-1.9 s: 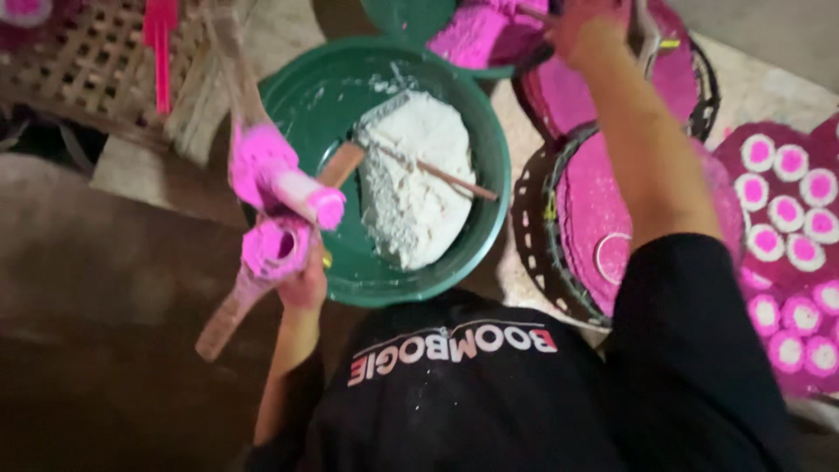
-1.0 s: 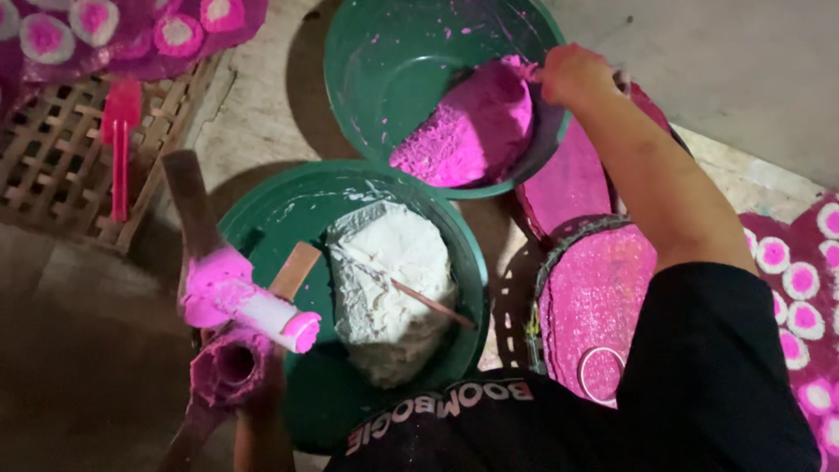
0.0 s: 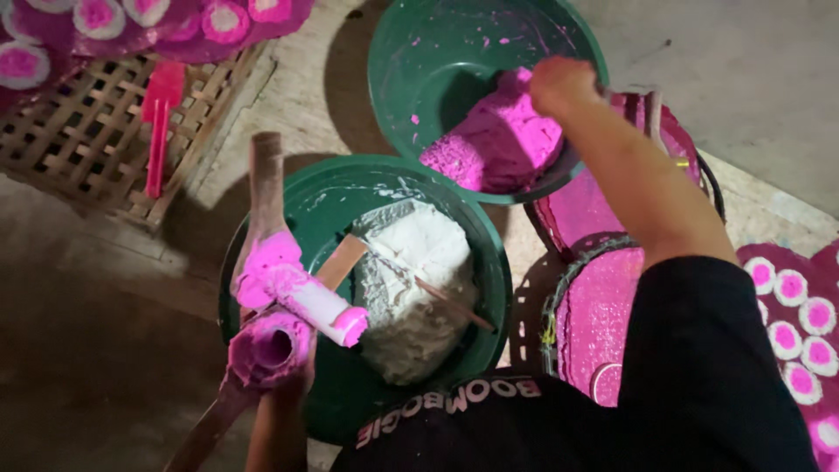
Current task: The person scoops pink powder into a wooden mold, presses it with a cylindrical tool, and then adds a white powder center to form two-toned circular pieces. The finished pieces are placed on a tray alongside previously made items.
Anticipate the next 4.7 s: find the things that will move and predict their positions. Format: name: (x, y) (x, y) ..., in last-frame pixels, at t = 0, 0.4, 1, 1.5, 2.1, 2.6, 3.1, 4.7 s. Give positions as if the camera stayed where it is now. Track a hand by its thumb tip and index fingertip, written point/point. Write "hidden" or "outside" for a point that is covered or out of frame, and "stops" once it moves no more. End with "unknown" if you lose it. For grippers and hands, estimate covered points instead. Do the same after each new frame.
wooden press mold with brass nozzle: (273, 346) (266, 329) (366, 279) (380, 277) (327, 229) (339, 233) (380, 288) (299, 219)
wooden plunger with cylindrical piston: (275, 273) (264, 246) (440, 213) (434, 207) (351, 159) (368, 168) (447, 227) (330, 147)
wooden spatula coated in pink dough: (535, 84) (492, 139) (540, 254) (545, 289) (417, 310) (429, 278) (529, 291) (440, 255)
left hand: (307, 306)/(289, 294) (305, 299)/(284, 283) (421, 283)/(418, 248) (423, 283)/(411, 249) (351, 209)/(316, 181) (372, 217)/(327, 161) (409, 286)/(410, 258) (329, 234)/(320, 194)
right hand: (537, 86)/(548, 79) (510, 147)/(512, 139) (461, 292)/(464, 268) (479, 305)/(450, 278) (453, 311)/(434, 282) (461, 292)/(446, 268) (466, 309)/(445, 287) (467, 261)/(448, 239)

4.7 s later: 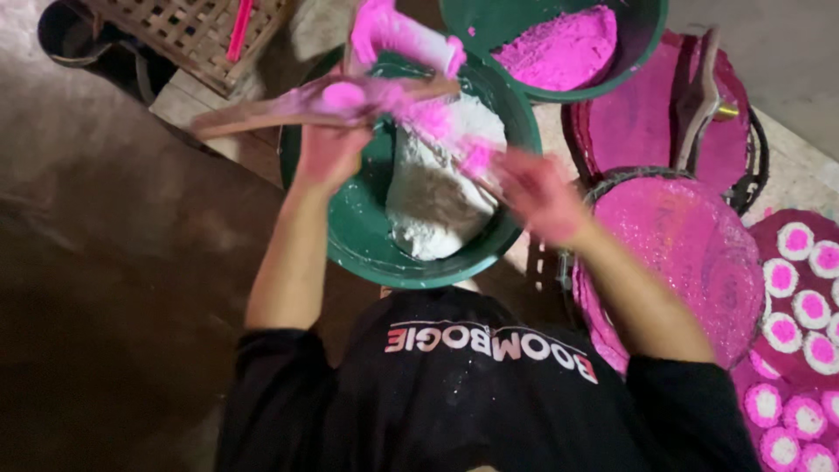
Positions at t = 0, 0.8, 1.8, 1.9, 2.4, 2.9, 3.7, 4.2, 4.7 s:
wooden press mold with brass nozzle: (341, 102) (369, 97) (348, 100) (361, 120) (388, 145) (385, 166) (515, 219) (558, 263) (658, 255)
wooden plunger with cylindrical piston: (383, 29) (420, 3) (450, 46) (459, 65) (469, 117) (449, 65) (641, 159) (688, 332) (794, 290)
wooden spatula coated in pink dough: (475, 157) (471, 108) (564, 97) (577, 108) (605, 63) (506, 141) (630, 76) hidden hidden
left hand: (368, 122)/(365, 81) (413, 130)/(411, 107) (370, 157)/(389, 128) (384, 173)/(404, 147) (400, 192)/(417, 131) (418, 202)/(429, 170) (501, 247)/(538, 227) (593, 312)/(597, 280) (697, 303)/(716, 263)
right hand: (500, 168)/(484, 144) (478, 127)/(473, 95) (587, 129)/(573, 123) (596, 134)/(585, 122) (633, 97)/(626, 79) (525, 169)/(518, 143) (605, 191)/(622, 106) (658, 361)/(728, 339) (823, 393)/(766, 305)

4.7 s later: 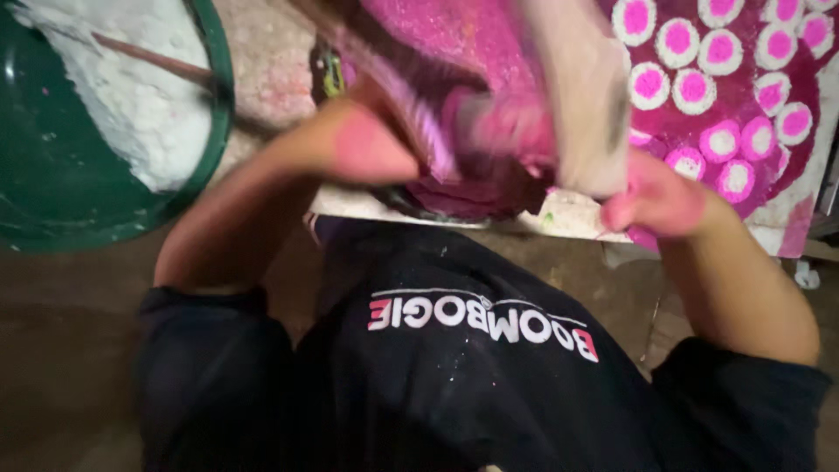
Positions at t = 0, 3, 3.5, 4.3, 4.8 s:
wooden press mold with brass nozzle: (413, 111) (403, 139) (431, 117) (599, 141) (638, 141)
wooden plunger with cylindrical piston: (564, 98) (487, 123) (493, 103) (672, 161) (707, 186)
thin white ring: (377, 255) (377, 255) (377, 255) (433, 130) (455, 75)
right hand: (604, 222)/(547, 127) (535, 166)/(511, 193) (521, 151)/(511, 179) (648, 239)/(592, 196) (674, 242)/(609, 193)

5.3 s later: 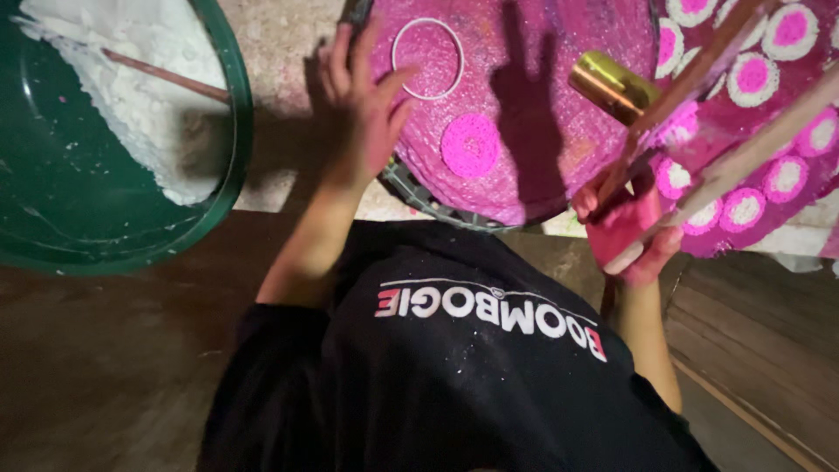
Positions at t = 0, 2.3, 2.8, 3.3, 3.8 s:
wooden press mold with brass nozzle: (655, 118) (430, 88) (676, 85) (709, 106) (697, 105)
wooden plunger with cylindrical piston: (734, 164) (487, 73) (736, 124) (770, 144) (760, 134)
thin white ring: (427, 59) (427, 59) (440, 97) (435, 80) (435, 80)
right hand: (681, 239)/(620, 177) (529, 118)/(538, 141) (748, 171)/(648, 139) (738, 211)/(658, 171) (737, 199)/(651, 170)

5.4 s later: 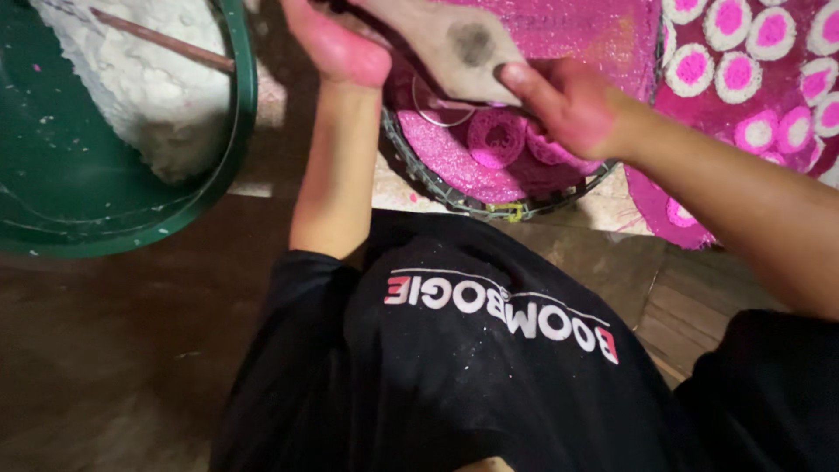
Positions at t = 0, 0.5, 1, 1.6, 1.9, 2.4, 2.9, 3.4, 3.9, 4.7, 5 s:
wooden press mold with brass nozzle: (400, 52) (388, 29) (425, 70) (672, 123) (704, 162) (425, 317) outside outside outside outside outside
wooden plunger with cylindrical piston: (461, 46) (460, 33) (481, 65) (737, 100) (778, 152) (511, 343) outside outside outside outside outside
thin white ring: (443, 97) (443, 97) (443, 97) (425, 124) (450, 47) (406, 59) stops
right hand: (510, 73)/(515, 84) (499, 58)/(519, 68) (521, 80)/(533, 96) (713, 192)/(631, 182) (712, 226)/(640, 218) (544, 336)/(570, 281) outside outside outside outside outside

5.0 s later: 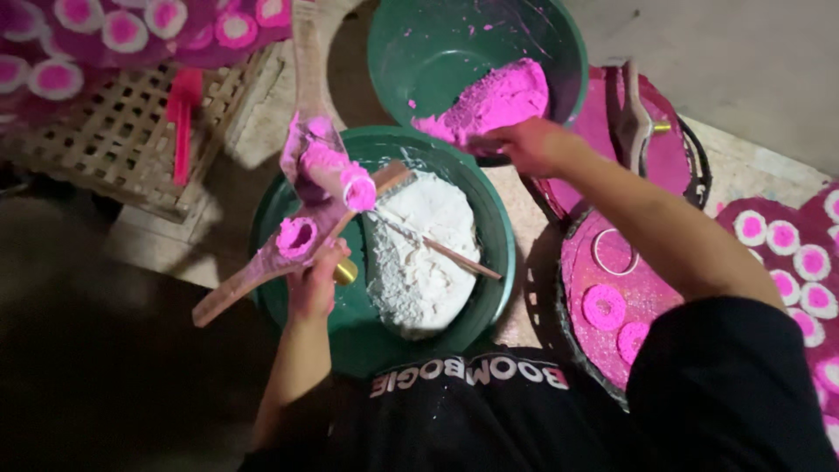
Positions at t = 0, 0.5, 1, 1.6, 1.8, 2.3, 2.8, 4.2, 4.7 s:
wooden press mold with brass nozzle: (298, 240) (352, 219) (354, 205) (345, 207) (368, 210) (379, 206) (353, 211) (332, 151) (234, 125)
wooden plunger with cylindrical piston: (319, 155) (428, 132) (408, 141) (407, 133) (447, 148) (445, 145) (416, 136) (357, 64) (235, 73)
wooden spatula coated in pink dough: (478, 142) (521, 183) (483, 204) (487, 189) (489, 187) (445, 212) (494, 190) (437, 196) (514, 110)
left hand: (337, 245)/(330, 230) (385, 198)/(378, 170) (390, 202)/(398, 179) (377, 198)/(369, 163) (409, 218)/(404, 183) (409, 213)/(399, 172) (373, 198)/(364, 153) (352, 121)/(291, 67) (290, 128)/(282, 122)
right hand: (508, 147)/(476, 132) (564, 180)/(542, 168) (538, 220)/(504, 205) (549, 208)/(517, 187) (476, 215)/(451, 192) (483, 234)/(448, 195) (546, 215)/(496, 175) (459, 225)/(443, 193) (533, 147)/(525, 111)

